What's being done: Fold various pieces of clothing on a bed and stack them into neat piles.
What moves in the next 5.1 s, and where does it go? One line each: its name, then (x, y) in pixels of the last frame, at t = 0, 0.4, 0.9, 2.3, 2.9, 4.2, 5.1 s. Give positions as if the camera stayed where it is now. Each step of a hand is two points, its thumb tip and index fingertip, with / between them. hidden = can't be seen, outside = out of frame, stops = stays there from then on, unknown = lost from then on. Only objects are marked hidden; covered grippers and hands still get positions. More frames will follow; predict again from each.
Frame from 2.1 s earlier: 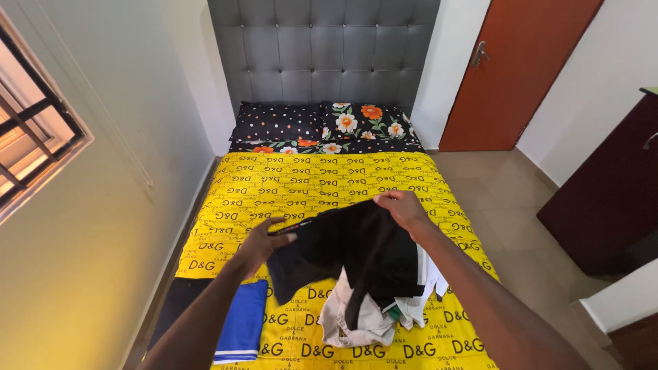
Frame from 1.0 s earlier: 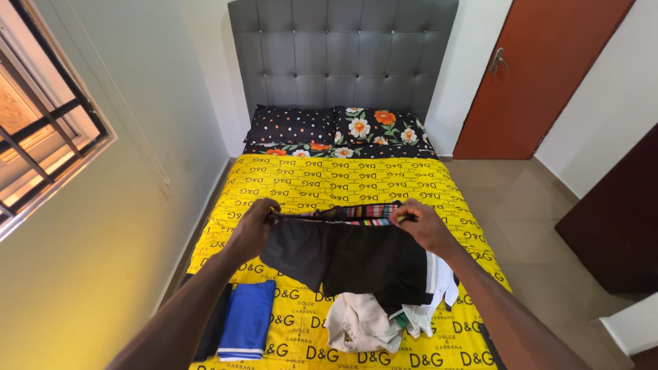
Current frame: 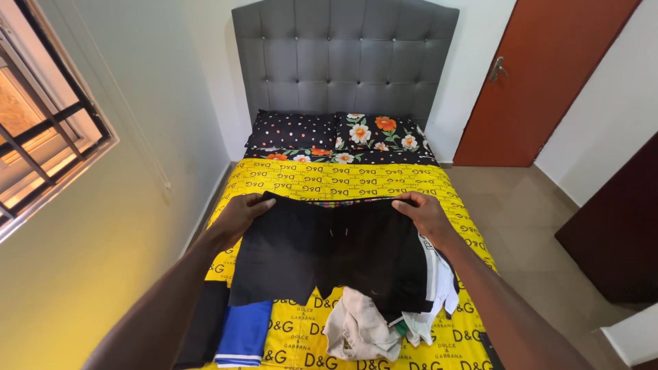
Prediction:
black shorts: (329, 249) (331, 249) (326, 238) (334, 237) (325, 255) (299, 282) (295, 328)
left hand: (271, 202)/(276, 203) (276, 186)/(281, 190) (329, 174)/(328, 174) (299, 190)/(304, 190) (289, 200)/(289, 199) (266, 244)/(286, 250) (266, 298)/(275, 300)
right hand: (396, 205)/(395, 204) (388, 196)/(387, 190) (360, 185)/(347, 182) (352, 205)/(361, 198) (350, 208)/(345, 201) (339, 245)/(331, 251) (329, 296)/(325, 303)

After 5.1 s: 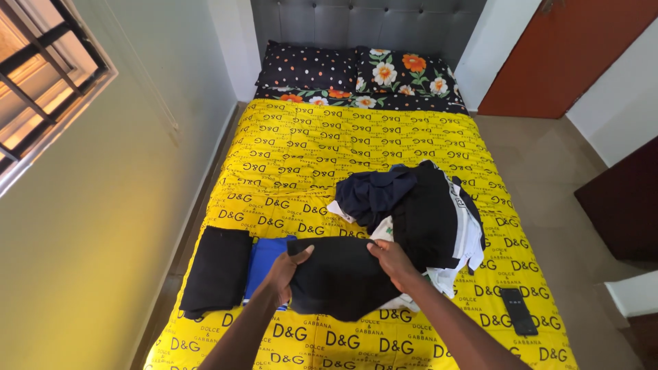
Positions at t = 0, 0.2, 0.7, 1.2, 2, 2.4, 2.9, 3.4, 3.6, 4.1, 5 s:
black shorts: (337, 275) (336, 285) (329, 268) (330, 260) (330, 270) (331, 282) (333, 282) (333, 288) (335, 290) (341, 290) (338, 294)
left hand: (312, 247)/(318, 248) (307, 253)/(315, 259) (307, 254)/(307, 241) (313, 265)/(310, 273) (310, 277)/(309, 284) (314, 302)/(312, 298) (317, 315)/(313, 316) (314, 324)/(308, 337) (302, 325)/(292, 325) (307, 333)/(301, 334) (314, 338)/(306, 343)
right hand: (369, 245)/(362, 252) (365, 251)/(358, 252) (348, 247)/(360, 242) (347, 254)/(362, 258) (359, 257)/(347, 273) (368, 282)/(374, 289) (364, 304)/(377, 314) (366, 323)/(368, 326) (372, 333)/(381, 346) (377, 318)/(385, 327) (373, 329)/(381, 338)

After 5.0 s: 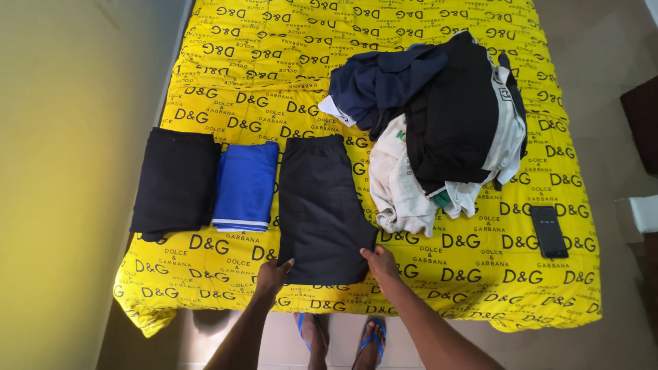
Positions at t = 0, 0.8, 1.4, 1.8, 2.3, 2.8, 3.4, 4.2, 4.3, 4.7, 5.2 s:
black shorts: (323, 214) (320, 192) (319, 178) (313, 173) (312, 176) (311, 174) (320, 164) (316, 147) (315, 147) (315, 151) (306, 172)
left hand: (292, 260)/(285, 264) (284, 228)/(288, 221) (287, 211)/(275, 194) (301, 228)/(293, 196) (286, 218)/(289, 198) (276, 193)/(275, 190) (283, 148)/(280, 152) (305, 155)/(302, 130) (305, 177)/(313, 146) (295, 166)/(302, 156) (286, 171)/(301, 160)
right hand: (361, 251)/(369, 260) (362, 226)/(359, 226) (361, 203)/(369, 198) (339, 223)/(342, 192) (358, 219)/(347, 200) (356, 187)/(361, 187) (353, 165)/(357, 170) (327, 171)/(334, 146) (329, 182)/(325, 155) (340, 164)/(335, 153) (354, 148)/(361, 150)

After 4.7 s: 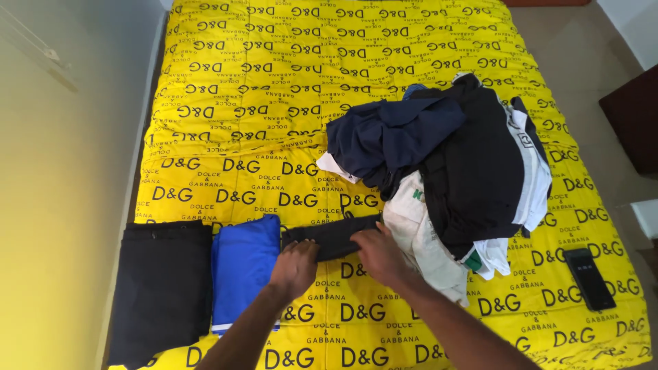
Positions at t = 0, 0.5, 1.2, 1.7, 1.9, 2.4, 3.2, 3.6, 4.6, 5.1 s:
black shorts: (331, 238) (329, 277) (354, 308) (364, 304) (370, 326) outside outside outside (303, 342) (271, 319)
left hand: (311, 260)/(317, 245) (308, 282)/(322, 263) (322, 347)/(308, 296) (357, 335)/(379, 305) (360, 347)/(376, 314) outside/(417, 356) outside/(341, 343) outside/(391, 352) (276, 352)/(292, 326) (242, 313)/(255, 302)
right hand: (362, 250)/(353, 237) (379, 236)/(383, 233) (375, 290)/(368, 265) (376, 352)/(372, 285) outside/(375, 315) (481, 332)/(417, 323) outside/(483, 358) outside (316, 292)/(300, 289) (297, 260)/(286, 262)

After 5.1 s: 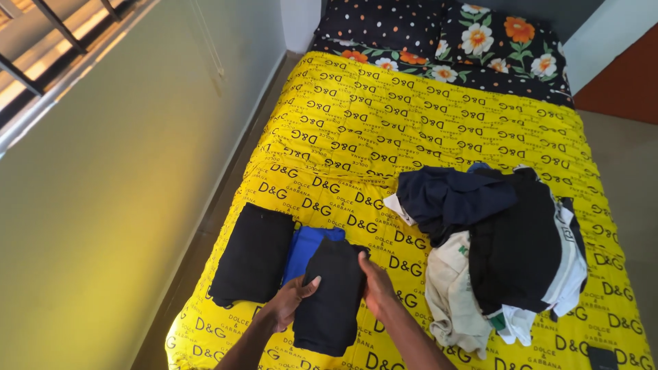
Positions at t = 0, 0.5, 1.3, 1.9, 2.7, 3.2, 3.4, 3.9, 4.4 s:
black shorts: (330, 296) (319, 263) (322, 257) (324, 259) (317, 253) (313, 262) stops
left hand: (318, 279)/(322, 278) (309, 249)/(301, 247) (322, 270)/(306, 245) (305, 253)/(296, 238) (326, 269)/(312, 242) (330, 262)/(310, 236) (333, 269)/(307, 240) (327, 290)/(303, 258) (324, 295)/(300, 263)
right hand: (363, 255)/(351, 256) (334, 254)/(334, 251) (330, 272)/(340, 284) (331, 268)/(337, 270) (308, 248)/(307, 231) (311, 232)/(314, 211) (309, 232)/(314, 210) (304, 266)/(310, 237) (343, 270)/(354, 247)

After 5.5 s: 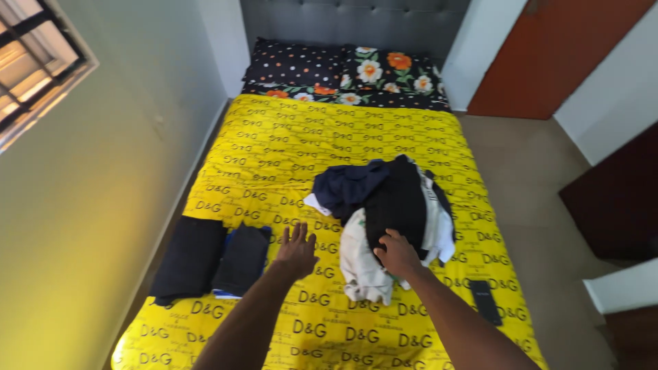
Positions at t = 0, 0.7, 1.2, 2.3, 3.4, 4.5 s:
navy blue garment: (347, 186) (347, 186) (347, 186) (345, 178) (364, 157) (343, 199)
left hand: (318, 259)/(311, 233) (398, 239)/(392, 214) (405, 240)/(401, 219) (370, 214)/(363, 195) (363, 185)/(346, 153) (330, 141)/(332, 146)
right hand: (377, 251)/(382, 242) (442, 239)/(446, 233) (429, 240)/(431, 237) (373, 183)/(376, 177) (383, 118)/(368, 123) (358, 182)/(360, 173)

